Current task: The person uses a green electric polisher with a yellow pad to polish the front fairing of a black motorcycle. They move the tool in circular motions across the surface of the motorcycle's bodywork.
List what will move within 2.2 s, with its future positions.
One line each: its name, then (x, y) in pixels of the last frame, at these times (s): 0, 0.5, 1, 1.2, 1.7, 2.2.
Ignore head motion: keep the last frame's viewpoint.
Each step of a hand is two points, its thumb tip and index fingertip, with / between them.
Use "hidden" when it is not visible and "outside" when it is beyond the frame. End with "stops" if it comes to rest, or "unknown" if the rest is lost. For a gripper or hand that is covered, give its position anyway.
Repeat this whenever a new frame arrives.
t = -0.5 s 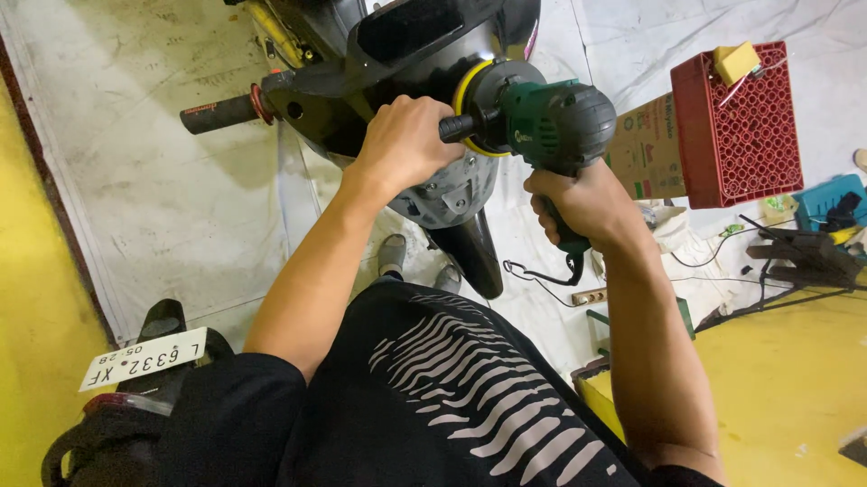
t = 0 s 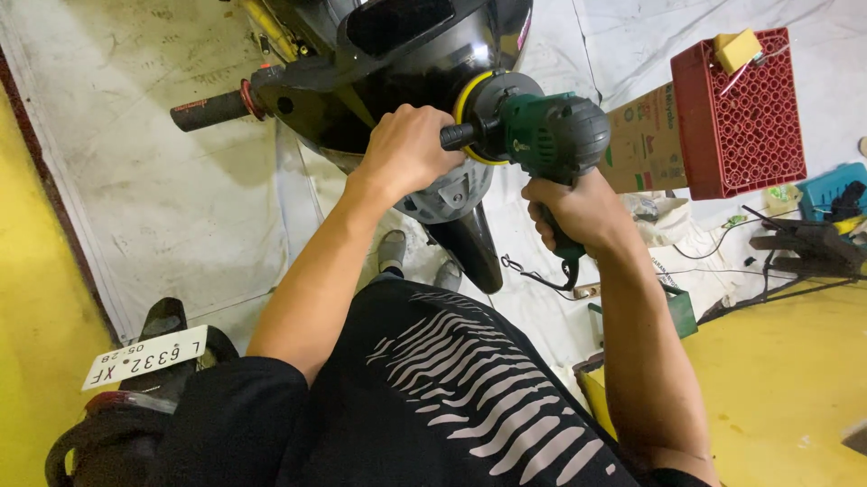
green electric polisher with yellow pad: (535, 131) (544, 131) (547, 82) (550, 76) (527, 134) (516, 167)
left hand: (452, 157)/(445, 156) (458, 152)/(455, 151) (455, 116)/(448, 110) (453, 111)/(448, 103) (453, 163)/(444, 159) (448, 198)/(437, 185)
right hand: (531, 193)/(537, 216) (539, 189)/(544, 209) (538, 148)/(547, 163) (539, 144)/(543, 158) (515, 203)/(518, 180) (505, 251)/(513, 249)

